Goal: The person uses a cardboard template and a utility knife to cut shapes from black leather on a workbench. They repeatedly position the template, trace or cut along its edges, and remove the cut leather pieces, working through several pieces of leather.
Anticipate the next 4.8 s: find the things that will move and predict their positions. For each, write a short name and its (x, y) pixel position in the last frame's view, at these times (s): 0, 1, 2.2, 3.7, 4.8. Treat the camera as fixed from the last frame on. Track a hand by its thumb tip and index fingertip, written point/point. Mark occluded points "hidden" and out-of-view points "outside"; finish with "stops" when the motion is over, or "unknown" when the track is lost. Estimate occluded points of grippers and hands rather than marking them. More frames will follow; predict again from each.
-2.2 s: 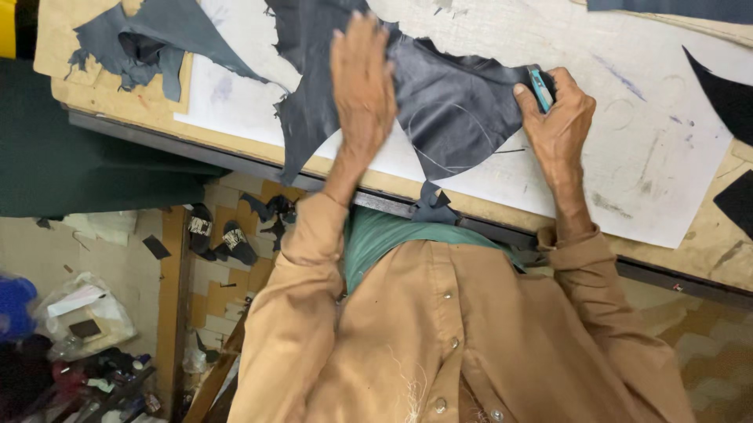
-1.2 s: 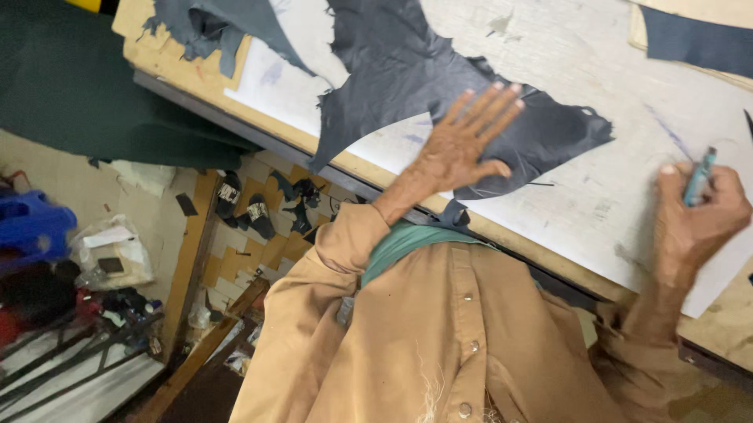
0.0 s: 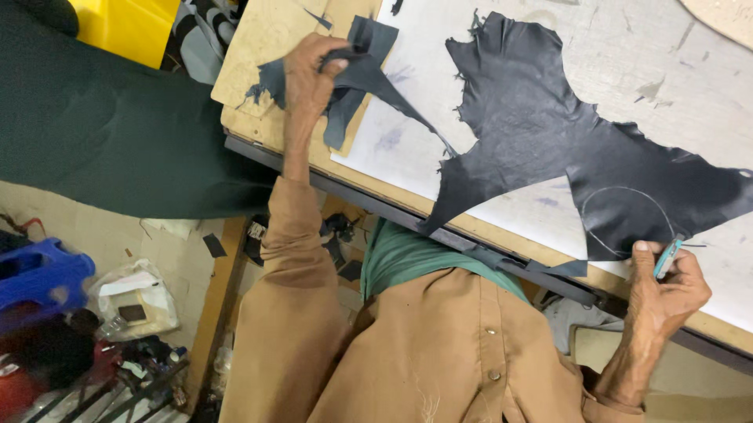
teal utility knife: (668, 258) (545, 241) (578, 196) (603, 34) (527, 56)
tapered cardboard template: (353, 132) (414, 137) (505, 131) (520, 120) (519, 127)
pointed gray leather scrap: (371, 80) (223, 46) stops
tapered gray leather strip: (359, 71) (406, 109) (292, 47) stops
left hand: (352, 60)/(349, 38) (382, 134)/(379, 133) (480, 107)/(487, 85) (515, 137)/(499, 76) (517, 143)/(502, 73)
right hand: (638, 248)/(641, 253) (525, 222)/(524, 214) (549, 195)/(568, 177) (553, 47)/(517, 38) (524, 64)/(527, 53)

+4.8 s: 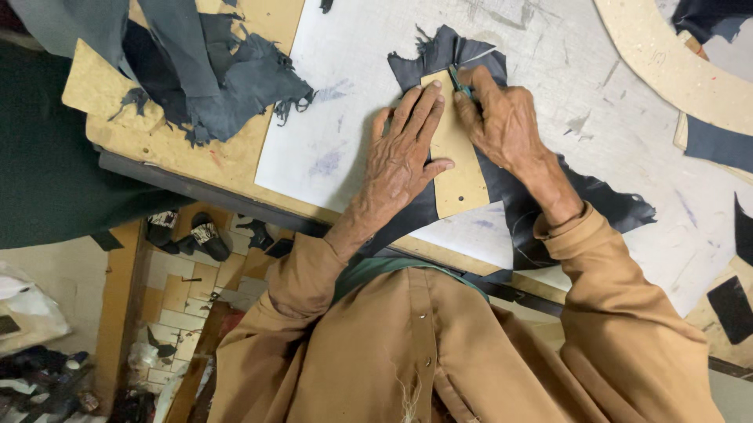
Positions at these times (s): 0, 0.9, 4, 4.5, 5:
teal utility knife: (462, 85) (517, 240) (544, 254) (483, 275) (511, 232)
tapered gray leather strip: (182, 45) (182, 45) hidden (419, 150) (481, 198)
tapered black leather strip: hidden hidden (458, 169) (486, 204) (512, 198)
left hand: (451, 170)/(438, 100) (449, 178)/(451, 127) unknown
right hand: (459, 92)/(462, 81) (510, 242)/(513, 222) (493, 242)/(481, 210) (510, 253)/(524, 236) (499, 219)/(505, 226)

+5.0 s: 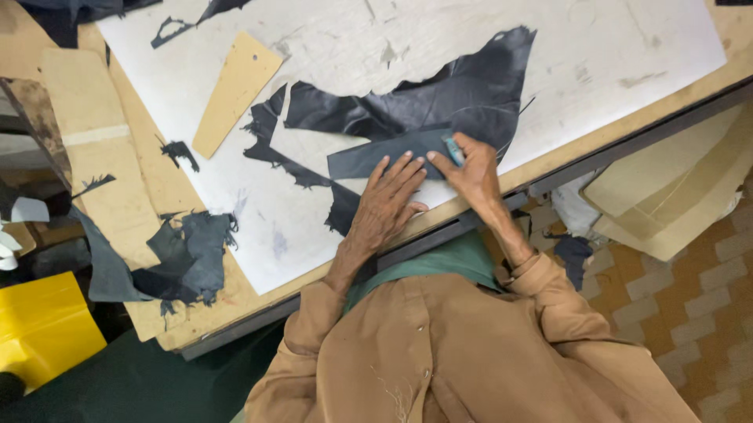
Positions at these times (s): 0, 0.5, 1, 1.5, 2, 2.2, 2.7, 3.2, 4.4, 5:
teal utility knife: (454, 150) outside outside outside outside (651, 0) outside outside (684, 18) (684, 18)
tapered cardboard template: (235, 92) (235, 92) (235, 92) (235, 92) (235, 92) (235, 92) (235, 92) (231, 81) outside hidden
curved cardboard template: hidden outside outside outside outside (413, 11) (377, 103) stops
tapered gray leather strip: (388, 156) (587, 9) hidden hidden hidden hidden hidden hidden hidden hidden
tapered black leather strip: (418, 132) outside hidden hidden hidden hidden hidden hidden hidden hidden
left hand: (425, 207)/(421, 168) (430, 49)/(416, 23) outside outside outside (399, 1)/outside (303, 93)/(289, 76) (238, 97)/(189, 73) (619, 172)/(634, 135) (599, 158)/(602, 137)
right hand: (433, 152)/(446, 151) outside outside outside outside (651, 0)/outside outside outside outside (648, 191)/(669, 183)

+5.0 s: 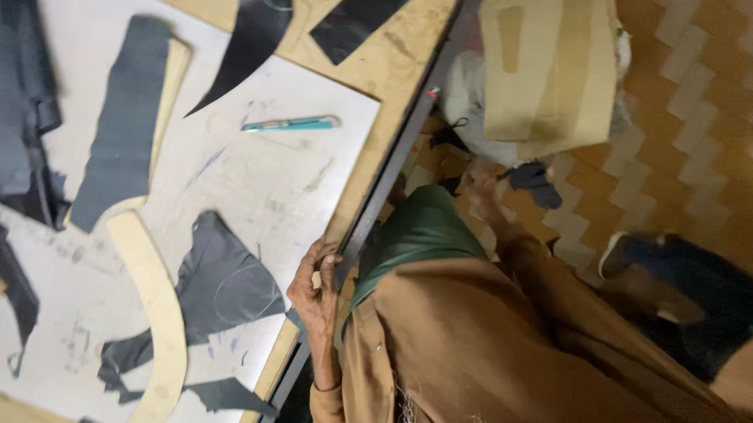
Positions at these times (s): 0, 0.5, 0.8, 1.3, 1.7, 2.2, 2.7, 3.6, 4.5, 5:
teal utility knife: (292, 123) (292, 123) (292, 123) (292, 123) (292, 123) (292, 123) (258, 105) (282, 183) (280, 195) (267, 213)
curved cardboard template: (162, 311) (169, 311) (183, 328) (256, 203) (598, 108) hidden hidden hidden hidden hidden
rectangular brown cardboard template: outside outside outside outside outside outside hidden hidden hidden (212, 263)
left hand: (330, 254)/(320, 237) (182, 317)/(146, 321) (188, 336)/(165, 343) (312, 274)/(271, 234) (385, 262)/(381, 218) (375, 257)/(370, 229) (295, 300)/(258, 282) (237, 275)/(211, 250) unknown
right hand: (468, 165)/(483, 143) (480, 119)/(482, 107) (450, 137)/(450, 128) (361, 268)/(380, 232) (594, 102)/(637, 90) (451, 96)/(468, 68) (282, 121)/(264, 105) (258, 167)/(266, 166) (267, 186)/(275, 173) (258, 211)/(255, 199)

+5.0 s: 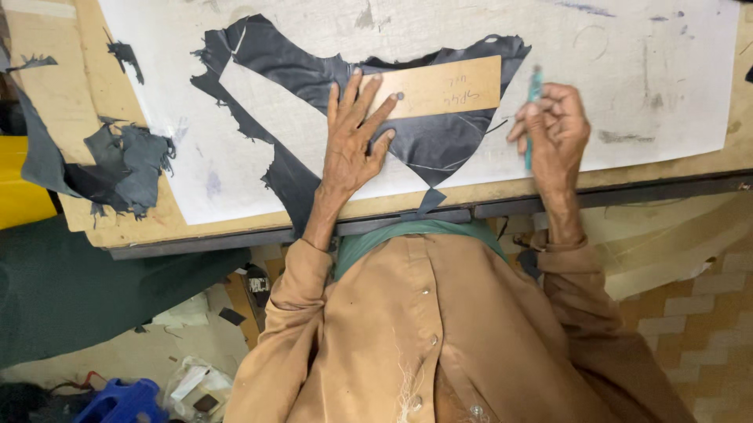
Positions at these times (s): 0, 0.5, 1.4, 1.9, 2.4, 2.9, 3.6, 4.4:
teal utility knife: (532, 115) (509, 101) (380, 57) (462, 56) (541, 140) (361, 95) (398, 118) (609, 108)
rectangular brown cardboard template: (433, 88) (422, 84) (414, 79) (420, 84) stops
left hand: (380, 129)/(393, 100) (365, 118)/(368, 96) (452, 150)/(426, 98) (455, 156)/(435, 104) (422, 111)/(424, 91) (415, 80)/(445, 71) (422, 82)/(464, 73) (417, 90)/(439, 74)
right hand: (527, 103)/(535, 91) (485, 105)/(493, 87) (396, 56)/(382, 58) (422, 72)/(414, 62) (538, 111)/(541, 102) (357, 92)/(363, 95) (412, 131)/(374, 109) (592, 118)/(575, 99)

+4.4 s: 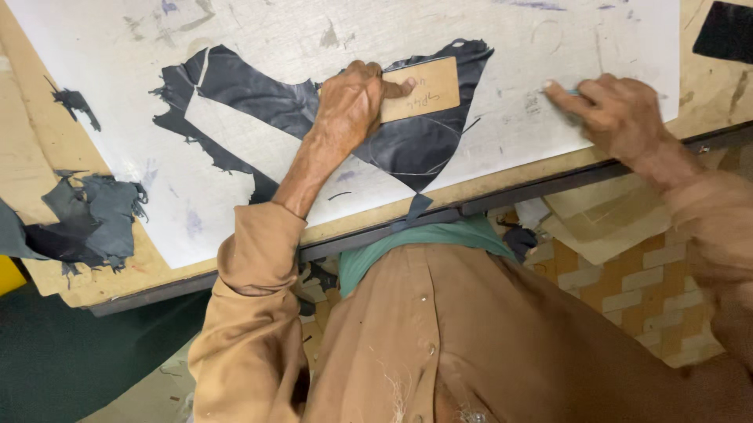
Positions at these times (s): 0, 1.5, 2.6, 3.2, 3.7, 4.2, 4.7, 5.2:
teal utility knife: (572, 94) (526, 126) (524, 122) (656, 117) outside (696, 98) hidden hidden
large black leather piece: (400, 132) (400, 132) (400, 132) (400, 132) (400, 132) (429, 140) (301, 153) (321, 226)
rectangular brown cardboard template: (398, 94) (379, 113) (343, 174) (359, 153) (662, 52) (712, 41) hidden hidden
rectangular black leather strip: hidden hidden (393, 87) (534, 100) outside hidden hidden hidden
left hand: (387, 99)/(407, 80) (396, 136)/(370, 83) (320, 177)/(324, 165) (369, 184)/(340, 141) (629, 77)/(640, 34) (451, 82)/(418, 43) (286, 165)/(280, 168) (300, 244)/(298, 236)
right hand: (558, 105)/(539, 90) (526, 149)/(527, 117) (502, 123)/(480, 89) (600, 107)/(588, 90) outside (703, 111)/(700, 101) (642, 55)/(652, 41) (493, 53)/(515, 7)

